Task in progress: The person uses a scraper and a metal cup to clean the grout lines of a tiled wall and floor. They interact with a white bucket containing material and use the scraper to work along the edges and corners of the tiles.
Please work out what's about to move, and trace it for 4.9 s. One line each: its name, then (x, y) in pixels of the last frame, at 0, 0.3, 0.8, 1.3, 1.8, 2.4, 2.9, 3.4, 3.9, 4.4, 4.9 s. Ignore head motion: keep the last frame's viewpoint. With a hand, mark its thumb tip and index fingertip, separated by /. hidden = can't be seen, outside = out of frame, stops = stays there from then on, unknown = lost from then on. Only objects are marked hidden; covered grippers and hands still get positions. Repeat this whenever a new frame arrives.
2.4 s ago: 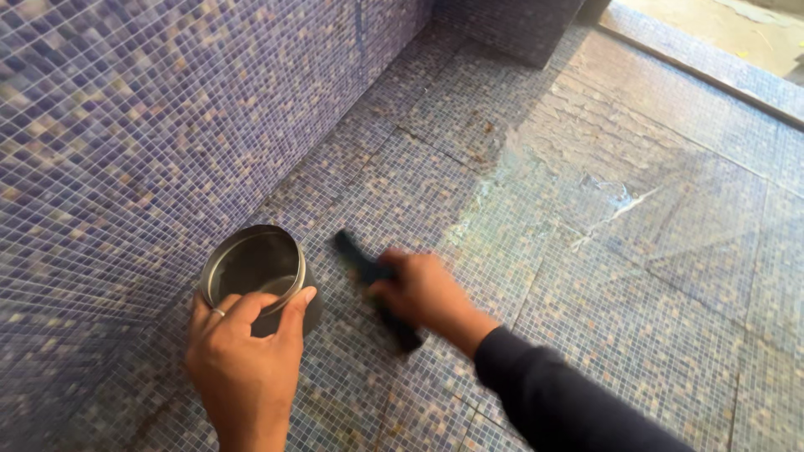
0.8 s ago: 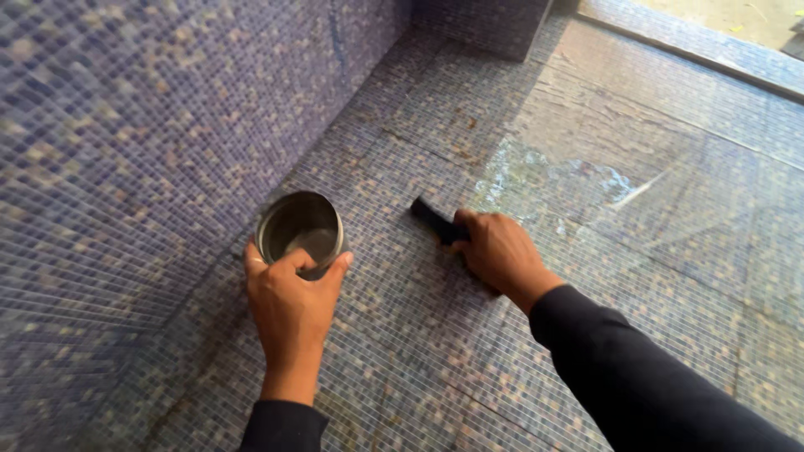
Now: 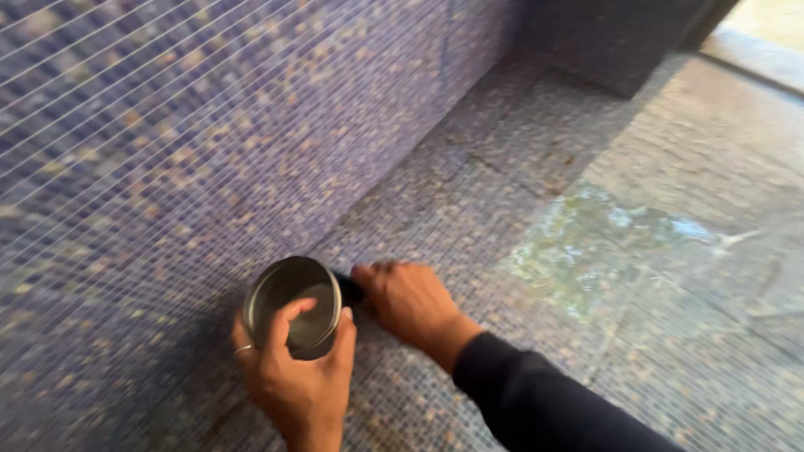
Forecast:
steel cup: (294, 308) (295, 313) (277, 384) outside outside (213, 365) (261, 353) (283, 375) (326, 378) (448, 340) (544, 295)
dark green hand scraper (squeegee): (352, 291) (403, 264) (424, 352) outside (371, 386) (386, 299) (382, 420) (487, 359) (430, 398) (619, 293) (597, 303)
left hand: (349, 313)/(313, 306) (358, 317)/(293, 292) (336, 351)/(240, 327) (267, 420)/(186, 408) (224, 407)/(76, 411) (304, 337)/(185, 319) (344, 330)/(221, 306) (363, 348)/(244, 310) (393, 360)/(291, 316) (473, 341)/(393, 270) (530, 319)/(463, 244)
right hand: (370, 294)/(369, 278) (403, 262)/(407, 241) (419, 352)/(427, 324) outside outside (380, 299)/(395, 277) (377, 407)/(381, 382) (483, 359)/(489, 335) (427, 388)/(434, 360) (602, 285)/(618, 275) (595, 300)/(615, 287)

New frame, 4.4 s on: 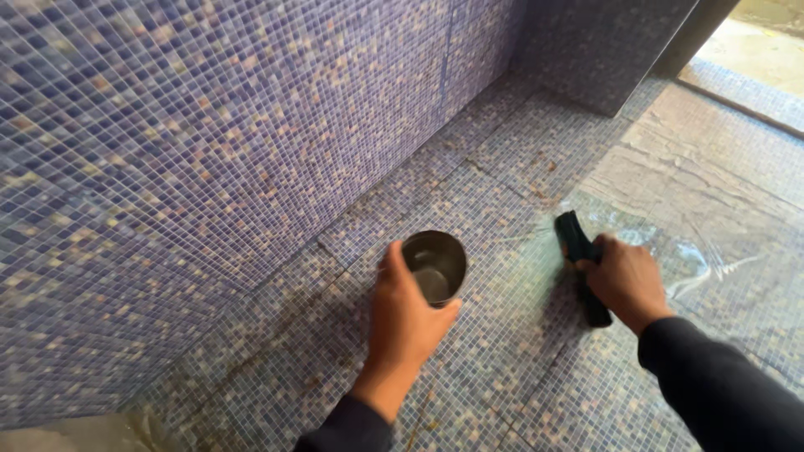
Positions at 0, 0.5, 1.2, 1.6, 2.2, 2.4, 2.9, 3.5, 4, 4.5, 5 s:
steel cup: (433, 267) (508, 243) (543, 243) (558, 263) (558, 263) (558, 263) (558, 263) (454, 136) (367, 185) (395, 152) (406, 147)
dark green hand scraper (squeegee): (582, 267) (564, 277) (543, 313) (714, 303) (612, 273) (644, 308) (680, 243) (490, 195) (394, 174) (495, 138) (502, 197)
left hand: (456, 293)/(392, 234) (504, 280)/(449, 218) (533, 280)/(474, 220) (549, 276)/(495, 186) (676, 328)/(687, 215) (693, 311)/(707, 210) (532, 255)/(546, 197) (465, 203)/(458, 145) (403, 228)/(327, 197) (432, 208)/(369, 166) (440, 203)/(381, 163)
right hand: (567, 260)/(581, 252) (562, 274)/(579, 264) (548, 308)/(562, 299) (720, 283)/(728, 287) (629, 236)/(626, 245) (655, 236)/(647, 249) (682, 241)/(691, 239) (481, 189)/(485, 178) (402, 190)/(385, 178) (497, 148)/(489, 134) (502, 195)/(513, 193)

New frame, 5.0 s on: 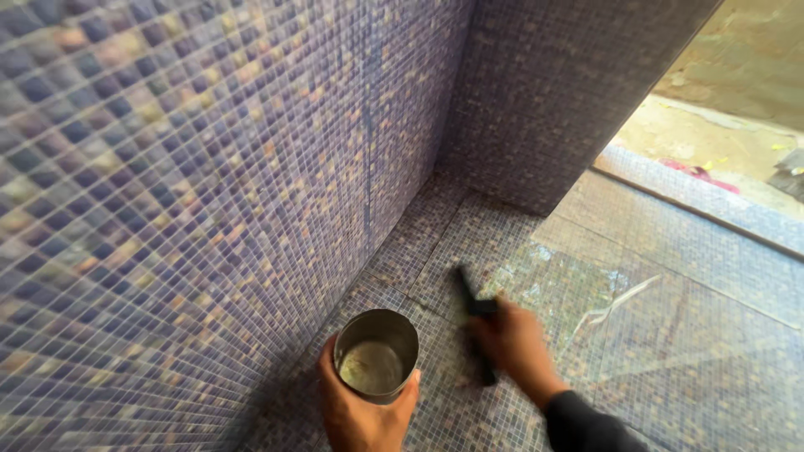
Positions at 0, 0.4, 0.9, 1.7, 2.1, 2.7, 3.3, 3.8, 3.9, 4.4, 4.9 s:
steel cup: (377, 355) (414, 347) (401, 350) (368, 321) (395, 325) (439, 357) (511, 306) (538, 274) (541, 263) (478, 257) (447, 190)
dark green hand scraper (squeegee): (476, 321) (497, 329) (616, 361) (511, 312) (491, 322) (631, 375) (540, 304) (621, 319) (620, 315) (510, 304) (433, 317)
left hand: (418, 371)/(335, 334) (446, 362)/(373, 309) (438, 365)/(364, 314) (412, 341)/(339, 302) (434, 346)/(365, 303) (470, 377)/(403, 319) (503, 341)/(446, 284) (510, 304)/(459, 247) (512, 297)/(461, 245) (480, 288)/(421, 248) (458, 240)/(418, 199)
right hand: (476, 321)/(486, 314) (496, 326)/(508, 326) (609, 352)/(631, 354) (511, 308)/(526, 300) (490, 323)/(502, 321) (614, 359)/(637, 363) (537, 299)/(548, 292) (620, 315)/(633, 307) (616, 314)/(629, 308) (519, 318)/(522, 312) (453, 321)/(463, 315)

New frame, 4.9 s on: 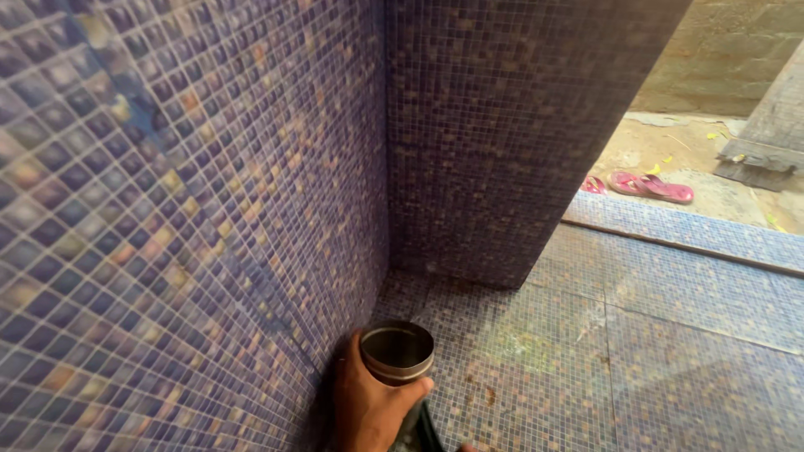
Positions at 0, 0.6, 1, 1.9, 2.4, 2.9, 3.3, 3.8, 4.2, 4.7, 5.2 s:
steel cup: (397, 355) (389, 345) (390, 348) (405, 340) (401, 334) (425, 347) (430, 347) (406, 345) (409, 342) (481, 355) (489, 359)
dark green hand scraper (squeegee): (423, 431) (443, 388) (402, 299) (514, 372) (467, 383) (485, 433) (578, 437) (444, 396) (463, 334) (692, 406) (563, 388)
left hand: (428, 377)/(373, 327) (424, 368)/(354, 315) (426, 370)/(347, 321) (444, 364)/(375, 312) (441, 356)/(372, 306) (462, 369)/(388, 318) (472, 371)/(400, 319) (445, 367)/(376, 321) (445, 363)/(378, 319) (510, 387)/(449, 326) (520, 387)/(457, 327)
right hand: (446, 432)/(455, 418) (442, 370)/(449, 359) (409, 328)/(415, 320) (512, 367)/(518, 367) (470, 380)/(479, 379) (488, 433)/(496, 423) (578, 436)/(587, 427) (443, 371)/(452, 358) (463, 331)/(476, 320) (676, 386)/(707, 389) (566, 384)/(577, 377)

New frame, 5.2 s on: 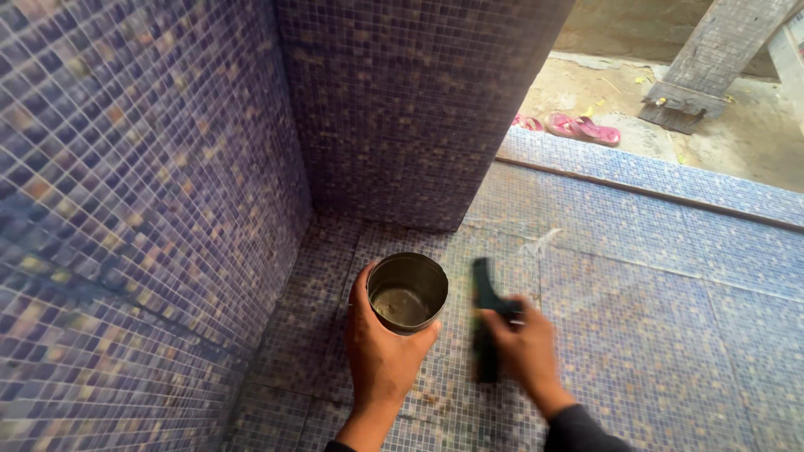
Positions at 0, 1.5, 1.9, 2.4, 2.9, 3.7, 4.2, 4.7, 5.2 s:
steel cup: (407, 293) (319, 283) (326, 290) (294, 296) (369, 283) (465, 321) (509, 319) (612, 312) (569, 348)
dark green hand scraper (squeegee): (486, 318) (390, 269) (535, 294) (353, 360) (445, 278) (504, 371) (658, 357) (669, 324) (564, 419)
left hand: (438, 318)/(373, 262) (359, 297)/(278, 264) (365, 304)/(282, 268) (331, 309)/(238, 270) (403, 304)/(328, 253) (492, 352)/(429, 280) (538, 359)/(481, 269) (651, 340)/(575, 252) (613, 364)/(524, 314)
right hand: (488, 314)/(500, 307) (386, 265)/(402, 256) (532, 286)/(555, 289) (337, 318)/(345, 310) (443, 272)/(459, 264) (501, 361)/(512, 355) (646, 341)/(661, 328) (657, 317)/(673, 304) (569, 426)/(571, 407)

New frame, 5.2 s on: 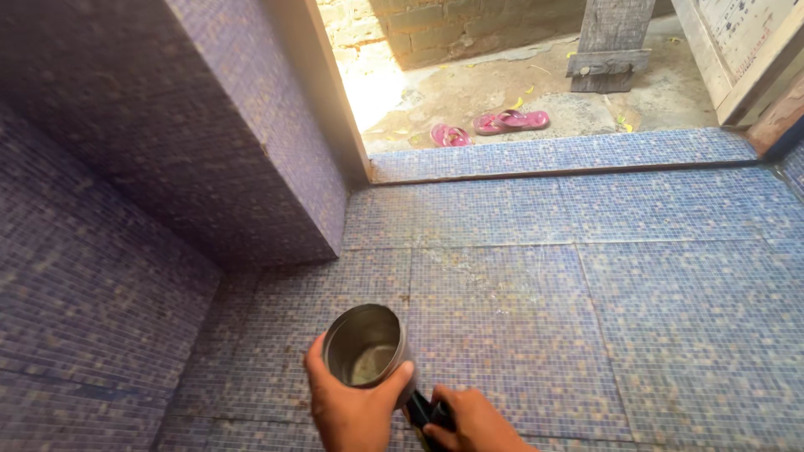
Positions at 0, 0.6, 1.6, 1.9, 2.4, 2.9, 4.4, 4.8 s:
steel cup: (368, 352) (411, 328) (555, 334) (588, 342) (599, 351) (592, 350) (601, 318) (655, 311)
dark green hand scraper (squeegee): (427, 417) (623, 328) (692, 382) (692, 441) (692, 413) outside outside outside
left hand: (409, 359)/(327, 329) (445, 339)/(370, 308) (603, 368)/(523, 302) (635, 379)/(556, 308) (647, 389)/(562, 315) (637, 390)/(558, 313) (625, 338)/(588, 273) (678, 338)/(630, 262)
right hand: (430, 422)/(438, 403) (608, 319)/(627, 310) (684, 379)/(694, 362) (691, 443)/(696, 416) (696, 416)/(702, 394) (784, 379)/(799, 359) outside outside

